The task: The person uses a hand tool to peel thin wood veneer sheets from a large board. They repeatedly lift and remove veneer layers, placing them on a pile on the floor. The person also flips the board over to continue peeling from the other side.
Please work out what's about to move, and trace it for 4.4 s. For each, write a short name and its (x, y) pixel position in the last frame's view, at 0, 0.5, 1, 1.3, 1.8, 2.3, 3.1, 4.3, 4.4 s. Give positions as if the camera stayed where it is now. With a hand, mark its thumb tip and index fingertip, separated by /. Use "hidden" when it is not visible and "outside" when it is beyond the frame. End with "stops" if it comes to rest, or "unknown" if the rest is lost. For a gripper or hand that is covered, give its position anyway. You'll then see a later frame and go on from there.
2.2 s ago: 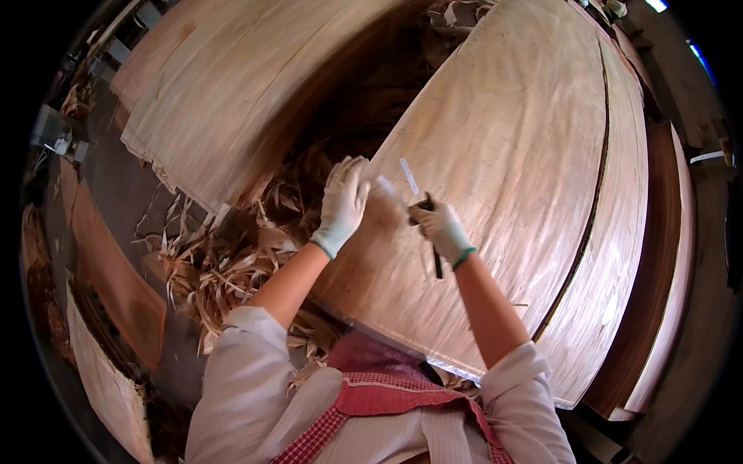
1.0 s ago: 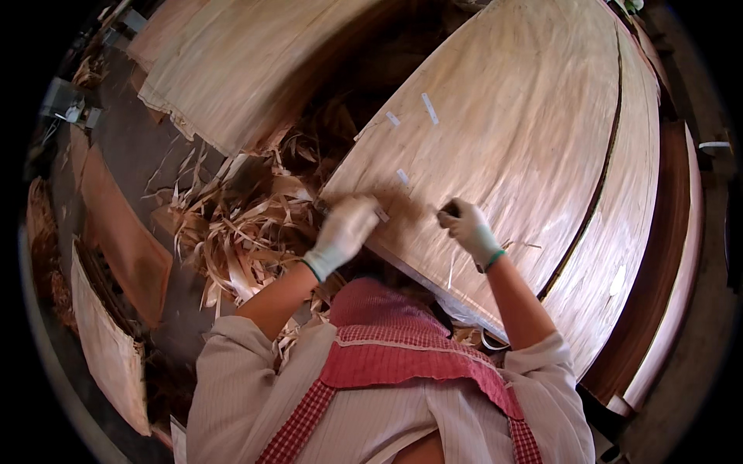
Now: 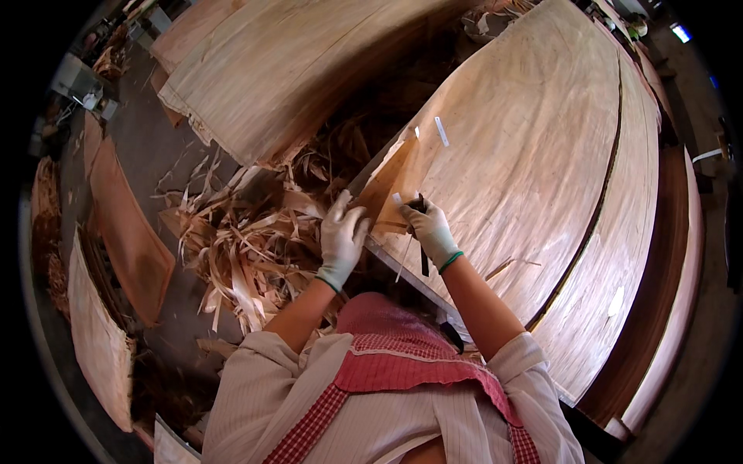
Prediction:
black-handled knife: (423, 234) (426, 232) (476, 305) (522, 391) (531, 374) hidden hidden (86, 356) (87, 351)
long bamboo stick: (608, 180) (608, 180) (608, 180) (608, 180) (608, 180) (523, 212) (251, 273) (101, 311) (100, 311)
small veneer offcut: (374, 197) (348, 205) hidden hidden hidden hidden hidden hidden hidden
large pale taped veneer sheet: (511, 162) (510, 163) (522, 181) (522, 181) (522, 181) (522, 181) (522, 181) hidden hidden
left hand: (364, 220)/(363, 210) (298, 226)/(296, 216) (293, 198)/(286, 189) (393, 178)/(387, 153) (528, 317)/(544, 289) (462, 333)/(459, 331) (255, 438)/(252, 430) (141, 375)/(147, 378) (139, 373)/(144, 376)
right hand: (401, 202)/(403, 208) (406, 202)/(406, 207) (462, 304)/(460, 308) (518, 384)/(515, 387) (527, 369)/(524, 369) (521, 398)/(513, 395) unknown

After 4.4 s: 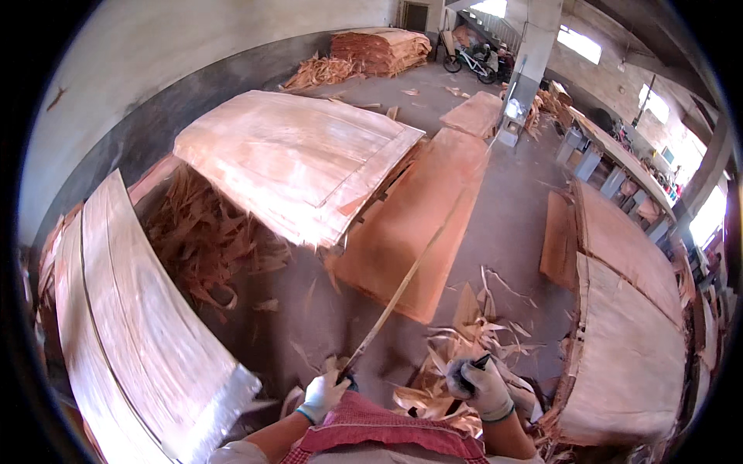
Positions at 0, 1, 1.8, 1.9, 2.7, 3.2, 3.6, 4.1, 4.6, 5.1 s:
black-handled knife: (470, 376) (427, 313) (426, 315) (431, 315) (340, 249) (358, 248) (362, 250) (448, 272) (520, 428) outside
long bamboo stick: (416, 267) (413, 217) (388, 259) (391, 261) (374, 290) (358, 316) (375, 319) (409, 326) (432, 463) outside
long reddish veneer sheet: (416, 218) (416, 218) (396, 262) (399, 257) (415, 200) (420, 189) (430, 184) (476, 201) (573, 328) outside
left hand: (348, 380)/(339, 381) (381, 275)/(378, 281) (361, 304)/(357, 310) (360, 311)/(354, 314) (385, 298)/(381, 304) (355, 328)/(347, 328) (419, 303)/(417, 311) (418, 312)/(414, 326) (398, 410)/(393, 410) (535, 447)/(530, 452)
right hand: (465, 367)/(450, 371) (420, 312)/(420, 314) (423, 314)/(425, 316) (428, 314)/(429, 315) (342, 249)/(344, 251) (358, 249)/(363, 249) (363, 253)/(367, 256) (443, 267)/(454, 279) (519, 419)/(518, 425) outside

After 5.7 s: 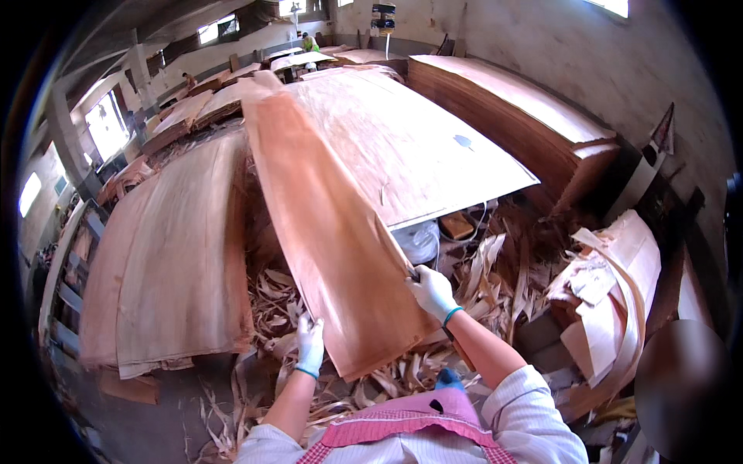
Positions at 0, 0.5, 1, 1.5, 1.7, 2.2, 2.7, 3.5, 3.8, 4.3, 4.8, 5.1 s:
black-handled knife: (414, 276) (483, 215) (479, 180) (478, 172) (478, 174) (482, 154) (520, 157) (514, 159) (483, 152) (455, 167) (497, 146) (510, 155)
long bamboo stick: (455, 345) (491, 264) (506, 217) (503, 200) (502, 201) (502, 173) (476, 151) (454, 116) (450, 131) (502, 195) (520, 163) (534, 175)
long reddish veneer sheet: (325, 226) (414, 163) (428, 136) (436, 145) (439, 147) (457, 126) (461, 128) (451, 128) (447, 124) (444, 123) (460, 118) (458, 130)
left hand: (320, 320)/(315, 311) (404, 245)/(396, 234) (422, 198)/(414, 193) (427, 191)/(421, 193) (442, 198)/(431, 202) (484, 160)/(481, 161) (510, 204)/(505, 215) (477, 177)/(477, 181) (494, 207)/(492, 214) (507, 194)/(506, 201) (512, 162)/(519, 165) (436, 200)/(442, 197)
right hand: (407, 280)/(415, 277) (479, 216)/(482, 216) (475, 179)/(478, 182) (474, 171)/(478, 173) (475, 174)/(479, 176) (479, 152)/(476, 157) (517, 158)/(517, 160) (511, 162)/(511, 163) (484, 156)/(483, 156) (456, 170)/(455, 171) (486, 139)/(485, 142) (500, 148)/(500, 152)

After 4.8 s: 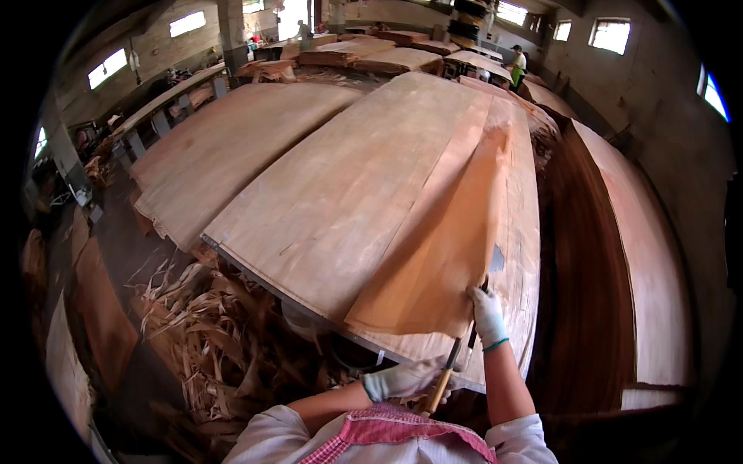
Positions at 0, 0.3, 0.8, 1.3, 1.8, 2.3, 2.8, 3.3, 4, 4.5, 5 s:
black-handled knife: (478, 311) (502, 335) (478, 329) (476, 327) (505, 332) (478, 343) (473, 308) (447, 338) (500, 311) (512, 335) (507, 360)
long bamboo stick: (445, 374) (481, 398) (452, 398) (451, 397) (479, 404) (462, 388) (448, 373) (426, 394) (460, 328) (489, 242) (451, 245)
long reddish veneer sheet: (447, 226) (457, 240) (454, 231) (453, 232) (462, 243) (448, 237) (448, 218) (428, 241) (441, 235) (457, 231) (470, 252)
left hand: (444, 359)/(463, 369) (327, 300)/(355, 303) (382, 307)/(379, 309) (369, 307)/(361, 301) (375, 277)/(364, 280) (366, 303)/(367, 302) (367, 269)/(365, 270) (368, 293)/(358, 285) (452, 358)/(440, 351) (463, 337)/(456, 339) (388, 354)/(382, 354)
right hand: (471, 288)/(468, 290) (499, 313)/(493, 318) (471, 325)/(474, 331) (471, 323)/(475, 331) (501, 300)/(493, 303) (469, 338)/(471, 345) (467, 304)/(470, 310) (447, 319)/(453, 327) (494, 310)/(494, 309) (505, 334)/(504, 335) (497, 356)/(497, 360)

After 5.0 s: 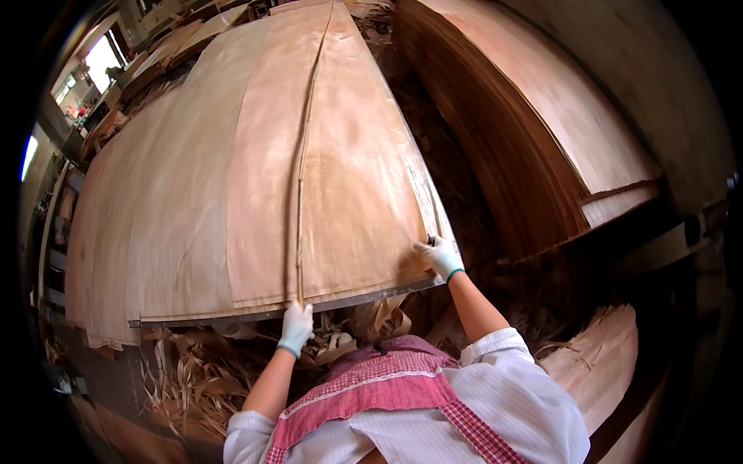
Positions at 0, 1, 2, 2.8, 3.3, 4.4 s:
black-handled knife: (432, 241) hidden (429, 203) (463, 154) (390, 82) (355, 73)
long bamboo stick: (302, 168) (210, 154) (196, 201) stops
long reddish veneer sheet: (325, 162) (285, 153) (323, 147) (308, 141) (293, 115) (296, 102)
left hand: (310, 305)/(306, 308) (235, 310)/(225, 311) (447, 275)/(445, 272) (387, 170)/(385, 171) (323, 174)/(322, 172) (374, 244)/(369, 249)
right hand: (418, 244)/(424, 246) (451, 238)/(453, 246) (423, 211)/(417, 213) (457, 154)/(456, 163) (388, 85)/(390, 90) (347, 73)/(348, 77)

